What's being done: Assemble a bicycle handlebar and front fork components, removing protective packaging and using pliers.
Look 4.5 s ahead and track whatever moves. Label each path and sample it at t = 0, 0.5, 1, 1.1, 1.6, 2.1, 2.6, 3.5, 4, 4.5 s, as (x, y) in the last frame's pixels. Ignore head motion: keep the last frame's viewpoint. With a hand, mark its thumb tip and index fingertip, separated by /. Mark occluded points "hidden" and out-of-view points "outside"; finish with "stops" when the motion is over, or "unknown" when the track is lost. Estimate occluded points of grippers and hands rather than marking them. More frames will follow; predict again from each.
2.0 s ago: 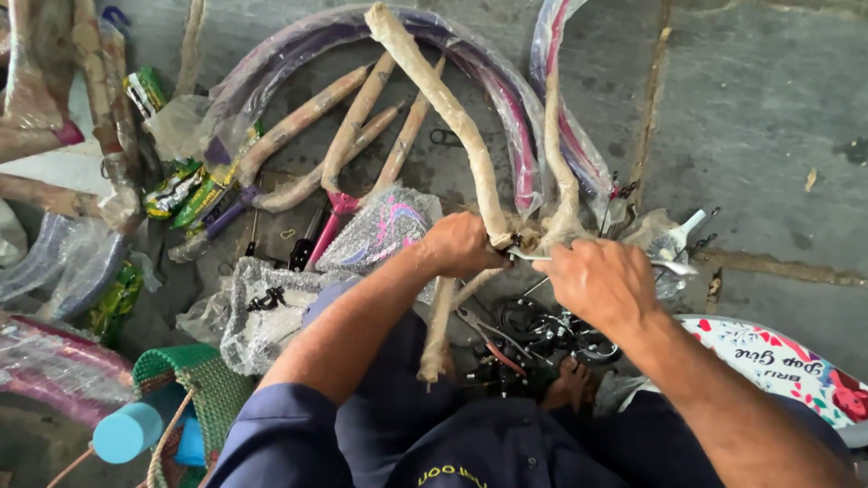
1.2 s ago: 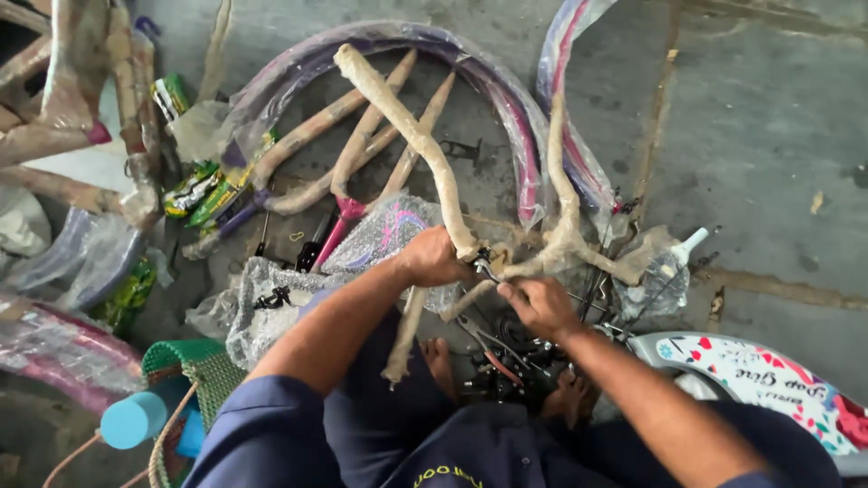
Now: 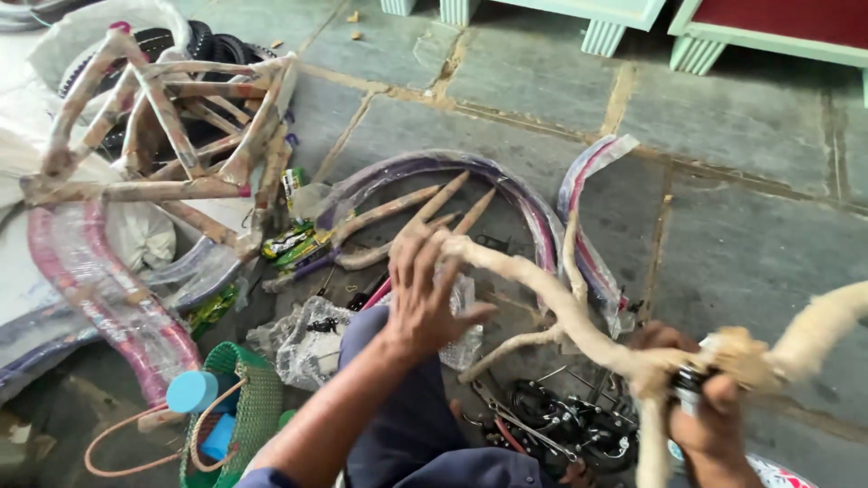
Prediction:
paper-wrapped handlebar with black ends: (685, 369) (600, 478) outside outside outside (626, 309) (614, 288) (618, 301) (642, 304) (599, 234)
left hand: (492, 309)/(476, 264) (482, 426)/(471, 405) (530, 472)/(540, 446) (559, 423)/(572, 400) (563, 420)/(572, 413) (572, 346)/(555, 332) (505, 123)/(492, 108) (619, 122)/(636, 128) (670, 172)/(677, 172) (567, 282)/(558, 294)
right hand: (729, 389)/(646, 366) (709, 484)/(688, 453) outside outside outside/(696, 474) (646, 365)/(639, 330) (634, 314)/(604, 294) (626, 327)/(580, 309) (657, 310)/(630, 289) (627, 288)/(592, 262)

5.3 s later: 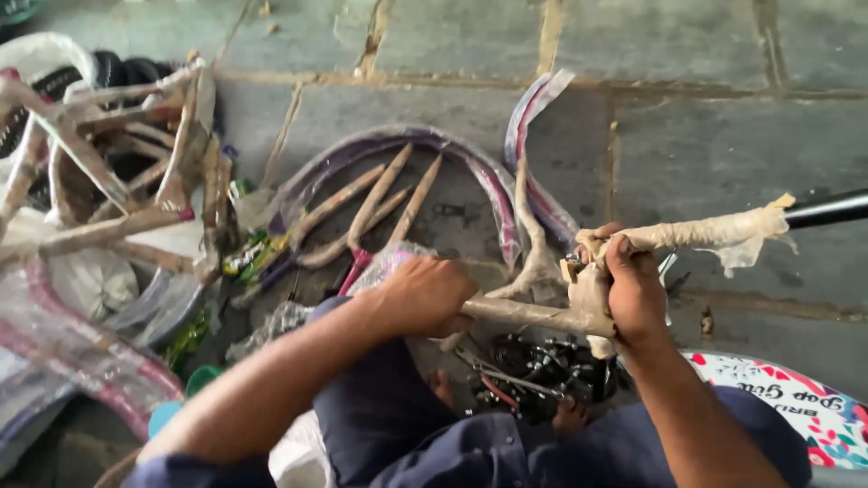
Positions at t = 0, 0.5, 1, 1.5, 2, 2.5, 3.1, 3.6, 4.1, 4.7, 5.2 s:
paper-wrapped handlebar with black ends: (591, 287) (679, 250) (709, 228) (802, 170) (777, 145) (729, 175) (716, 210) (713, 207) (644, 258) (539, 268) (548, 268)
white plastic bag: (298, 451) (298, 451) (298, 451) (298, 451) (298, 451) (298, 451) (298, 451) (298, 451) (298, 451) (298, 451) outside
left hand: (470, 337)/(467, 300) (462, 336)/(463, 322) (476, 326)/(477, 312) (528, 302)/(523, 284) (553, 266)/(548, 255) (527, 300)/(511, 283) (545, 276)/(548, 264) (564, 287)/(557, 256) (431, 286)/(436, 288) (225, 445)/(233, 429) outside
right hand: (619, 243)/(600, 237) (539, 285)/(549, 271) (534, 268)/(538, 263) (574, 243)/(578, 237) (582, 211)/(588, 204) (597, 225)/(602, 220) (515, 266)/(522, 251) (599, 217)/(599, 203) (671, 230)/(679, 224) (586, 275)/(583, 265) (547, 295)/(549, 283)

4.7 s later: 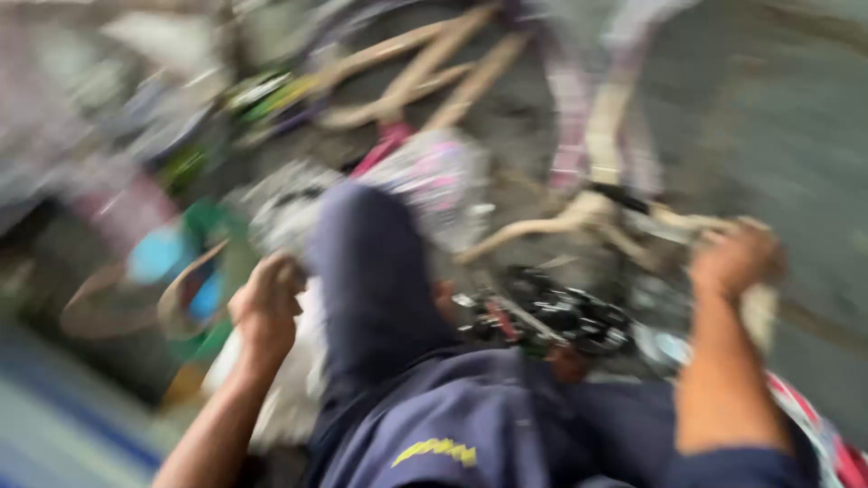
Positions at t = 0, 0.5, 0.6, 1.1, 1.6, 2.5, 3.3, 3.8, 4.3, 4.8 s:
paper-wrapped handlebar with black ends: (712, 228) (726, 240) (729, 242) (746, 256) stops
fully paper-wrapped handlebar: (590, 210) (590, 210) (590, 210) (652, 231) (675, 205) (493, 235) (467, 261) (454, 273) (432, 276) (438, 273)
white plastic bag: (269, 382) (271, 326) (292, 325) (312, 306) (278, 332) stops
left hand: (280, 271)/(290, 256) (317, 339)/(328, 332) (315, 333)/(320, 331) (306, 334)/(317, 311) (573, 268)/(573, 188) (468, 253)/(467, 218) (455, 254)/(458, 238) (440, 277)/(445, 262) (431, 240)/(433, 231) (420, 283)/(438, 263)
right hand: (706, 230)/(710, 217) (644, 231)/(653, 219) (627, 253)/(639, 242) (613, 227)/(624, 228) (644, 194)/(621, 190) (492, 262)/(517, 218) (471, 283)/(485, 247) (464, 293)/(474, 254) (457, 294)/(457, 263) (460, 293)/(467, 259)

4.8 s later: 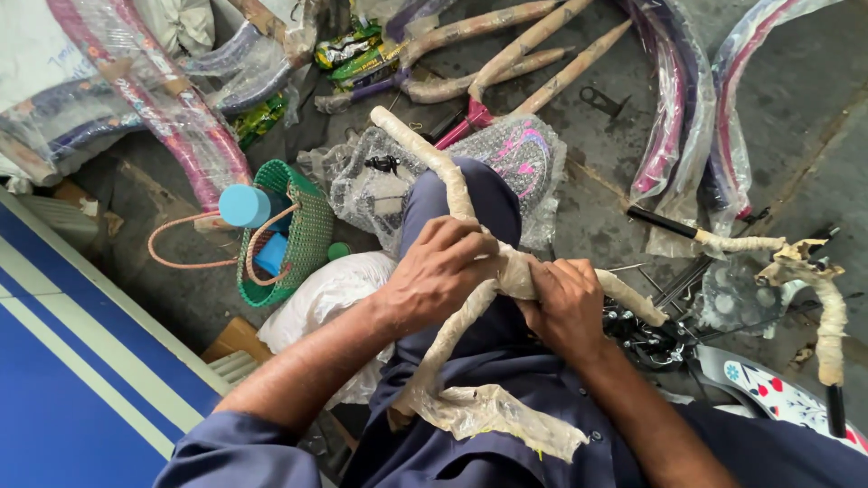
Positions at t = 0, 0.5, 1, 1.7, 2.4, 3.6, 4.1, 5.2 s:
left hand: (481, 280)/(502, 260) (485, 294)/(500, 274) (479, 251)/(481, 232) (492, 269)/(505, 241) (496, 284)/(507, 250) (494, 261)/(497, 249) (505, 236)/(501, 230) (511, 233)/(498, 234)
right hand: (511, 290)/(524, 256) (516, 292)/(521, 259) (509, 301)/(517, 260) (534, 282)/(506, 267) (521, 298)/(516, 282) (523, 294)/(519, 258) (527, 292)/(518, 254) (495, 301)/(503, 274)

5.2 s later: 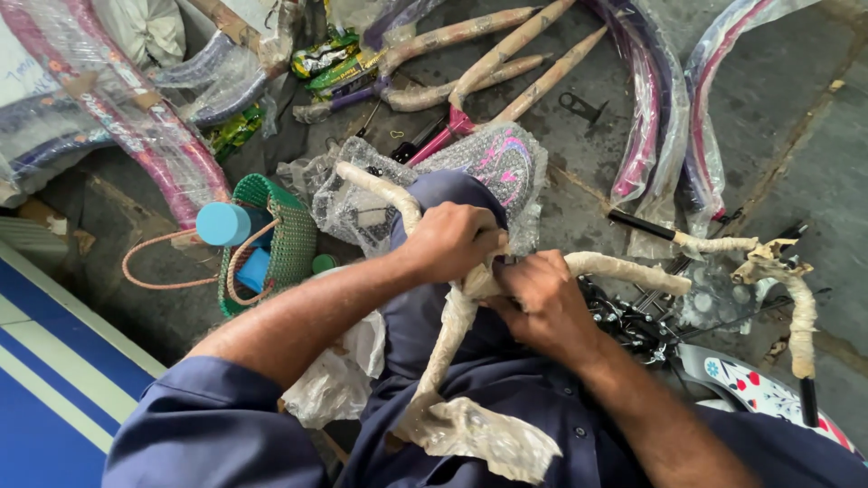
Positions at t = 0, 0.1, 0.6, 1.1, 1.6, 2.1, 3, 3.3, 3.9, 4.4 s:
fully paper-wrapped handlebar: (480, 279) (484, 280) (474, 272) (483, 269) (482, 267) (498, 273) (477, 268) (479, 270) (471, 263) (472, 272)
left hand: (500, 237)/(487, 238) (495, 242)/(490, 236) (466, 299)/(479, 239) (469, 291)/(473, 268) (477, 296)/(477, 272) (520, 301)/(490, 269) (478, 282)/(466, 271) (470, 281)/(463, 272) (436, 272)/(433, 266) (443, 275)/(462, 251)
right hand: (487, 307)/(494, 280) (485, 309)/(493, 266) (514, 296)/(495, 280) (509, 299)/(509, 286) (506, 287)/(503, 269) (541, 250)/(534, 247) (495, 306)/(494, 292) (487, 302)/(487, 285) (489, 304)/(489, 295) (479, 329)/(474, 314)

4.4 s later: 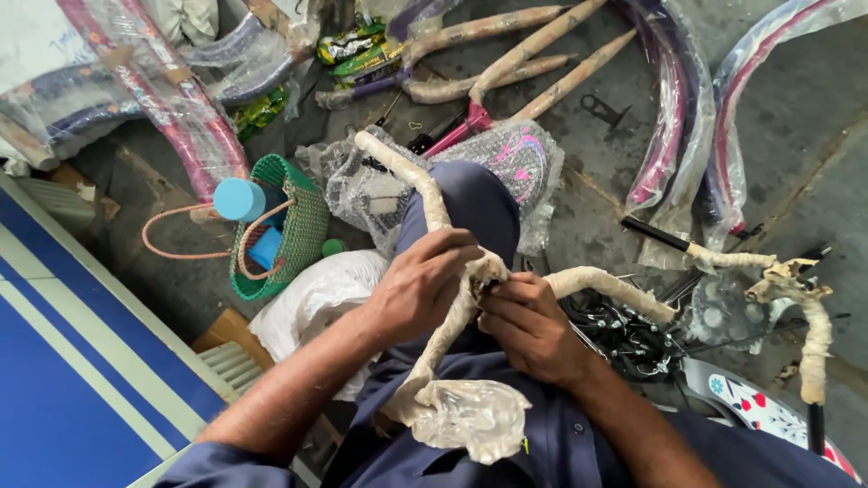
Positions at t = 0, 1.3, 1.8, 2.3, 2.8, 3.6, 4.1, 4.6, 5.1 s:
fully paper-wrapped handlebar: (484, 274) (480, 267) (497, 272) (482, 268) (492, 269) (474, 244) (433, 291) (472, 271) (472, 271)
white plastic bag: (321, 309) (321, 309) (321, 309) (321, 309) (321, 309) (321, 309) (321, 309) (313, 325) (288, 329)
left hand: (455, 274)/(476, 253) (466, 224)/(467, 222) (489, 272)/(487, 261) (429, 226)/(433, 222) (466, 240)/(469, 237) (439, 210)/(467, 206) (385, 283)/(400, 250) (322, 377)/(321, 366) (361, 345)/(349, 346)
right hand: (488, 331)/(483, 316) (489, 320)/(487, 310) (511, 275)/(512, 262) (515, 272)/(521, 263) (501, 227)/(499, 225) (471, 234)/(448, 208) (390, 278)/(368, 268) (408, 324)/(388, 310) (393, 332)/(396, 330)

